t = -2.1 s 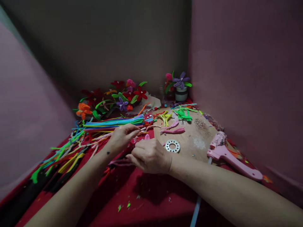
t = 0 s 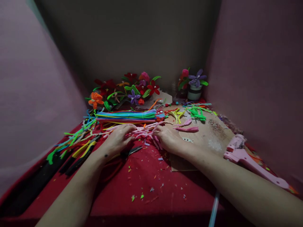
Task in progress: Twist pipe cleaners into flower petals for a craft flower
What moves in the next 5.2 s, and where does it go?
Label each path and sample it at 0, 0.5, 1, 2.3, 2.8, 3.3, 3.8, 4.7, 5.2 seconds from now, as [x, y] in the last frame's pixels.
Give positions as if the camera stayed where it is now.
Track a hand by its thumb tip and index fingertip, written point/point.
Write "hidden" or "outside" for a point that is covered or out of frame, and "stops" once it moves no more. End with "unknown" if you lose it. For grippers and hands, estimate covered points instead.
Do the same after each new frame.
long pink pipe cleaner: hidden hidden hidden hidden hidden hidden [191, 69] [154, 118] [157, 126]
pink pipe cleaner petal: [156, 141] [162, 141] hidden [195, 136] stops
crinkled pink pipe cleaners: [143, 132] [108, 145] stops
left hand: [137, 137]/[139, 132] [154, 139]/[153, 132] unknown
right hand: [157, 137]/[153, 138] [168, 126]/[165, 130] [145, 159]/[144, 160] [148, 155]/[149, 159] [151, 120]/[152, 121] [160, 115]/[160, 116] [223, 69]/[225, 67] [156, 117]/[157, 120] [155, 126]/[157, 131]

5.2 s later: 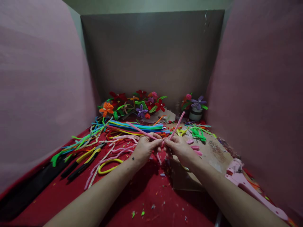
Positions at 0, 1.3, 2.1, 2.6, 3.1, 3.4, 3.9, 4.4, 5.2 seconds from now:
long pink pipe cleaner: [164, 141] [155, 132] [151, 129] [150, 132] [154, 134] [154, 134] [157, 131] [159, 134] [153, 132]
left hand: [164, 141]/[162, 141] [162, 137]/[161, 137] [165, 138]/[162, 144] [159, 134]/[154, 140] [164, 139]/[160, 144] [164, 138]/[159, 144] [162, 140]/[165, 140] [162, 148]/[160, 151] [163, 145]/[161, 146]
right hand: [162, 140]/[163, 146] [164, 143]/[162, 147] [162, 142]/[163, 149] [162, 145]/[161, 148] [162, 148]/[161, 151] [161, 147]/[161, 151] [165, 144]/[164, 147] [163, 150]/[165, 157] [163, 146]/[164, 154]

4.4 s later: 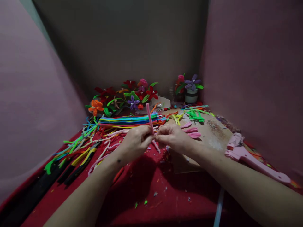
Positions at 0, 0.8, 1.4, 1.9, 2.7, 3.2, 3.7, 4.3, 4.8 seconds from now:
long pink pipe cleaner: [151, 122] [143, 121] [150, 117] [154, 132] [157, 130] [157, 131] [157, 130] [156, 129] [158, 130]
left hand: [156, 136]/[155, 140] [155, 132]/[154, 134] [156, 132]/[151, 136] [156, 133]/[152, 137] [159, 137]/[154, 142] [163, 135]/[159, 140] [162, 135]/[158, 139] [156, 127]/[152, 131] [158, 132]/[157, 135]
right hand: [157, 138]/[161, 145] [156, 134]/[158, 142] [157, 132]/[154, 134] [156, 134]/[154, 138] [159, 129]/[163, 132] [157, 131]/[161, 133] [158, 132]/[159, 132] [158, 129]/[163, 133] [159, 132]/[162, 135]

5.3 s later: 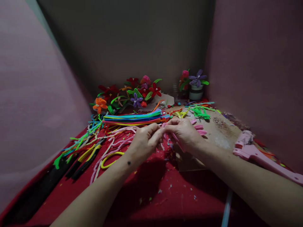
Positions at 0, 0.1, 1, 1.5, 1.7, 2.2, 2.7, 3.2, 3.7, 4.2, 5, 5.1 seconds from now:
long pink pipe cleaner: [164, 127] [164, 127] [165, 127] [165, 125] [163, 125] [164, 126] [159, 120] stops
left hand: [166, 132]/[164, 139] [166, 131]/[163, 137] [170, 138]/[165, 131] [167, 131]/[164, 133] [167, 131]/[163, 131] [165, 131]/[163, 132] [159, 125]/[155, 126] [158, 129]/[157, 129] [160, 129]/[158, 129] [159, 131]/[158, 130] [162, 128]/[160, 125] [162, 127]/[160, 124]
right hand: [165, 129]/[167, 131] [164, 129]/[166, 130] [165, 126]/[167, 126] [165, 125]/[167, 127] [164, 125]/[164, 126] [162, 122]/[165, 125] [159, 130]/[163, 133] [165, 116]/[167, 118] [163, 120]/[165, 123] [166, 116]/[168, 118] [162, 123]/[165, 127] [162, 123]/[165, 126]

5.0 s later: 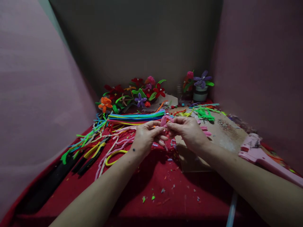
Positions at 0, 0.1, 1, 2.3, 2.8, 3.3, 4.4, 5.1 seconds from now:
long pink pipe cleaner: [165, 120] [166, 120] [170, 126] [166, 121] [161, 130] [165, 130] [163, 130] [170, 121]
left hand: [167, 127]/[164, 125] [166, 127]/[164, 124] [167, 135]/[162, 136] [168, 131]/[165, 137] [163, 126]/[163, 127] [166, 131]/[166, 131] [163, 126]/[162, 131] [159, 123]/[158, 124]
right hand: [166, 123]/[169, 127] [167, 123]/[169, 126] [170, 116]/[172, 123] [164, 125]/[165, 132] [159, 135]/[164, 143] [162, 138]/[166, 143] [160, 136]/[164, 142] [167, 122]/[169, 123]

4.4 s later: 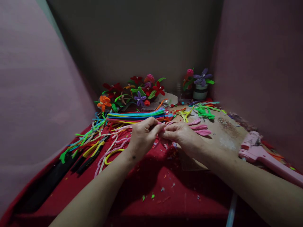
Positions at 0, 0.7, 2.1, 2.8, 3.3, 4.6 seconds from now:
long pink pipe cleaner: [162, 129] [169, 119] [163, 131] [167, 125] [167, 123] [165, 125]
left hand: [163, 125]/[161, 129] [159, 121]/[157, 122] [165, 125]/[165, 132] [165, 122]/[165, 126] [164, 125]/[163, 125] [166, 127]/[161, 129]
right hand: [160, 134]/[164, 141] [166, 120]/[169, 121] [165, 139]/[166, 141] [164, 130]/[166, 132] [166, 126]/[167, 126] [168, 119]/[171, 129]

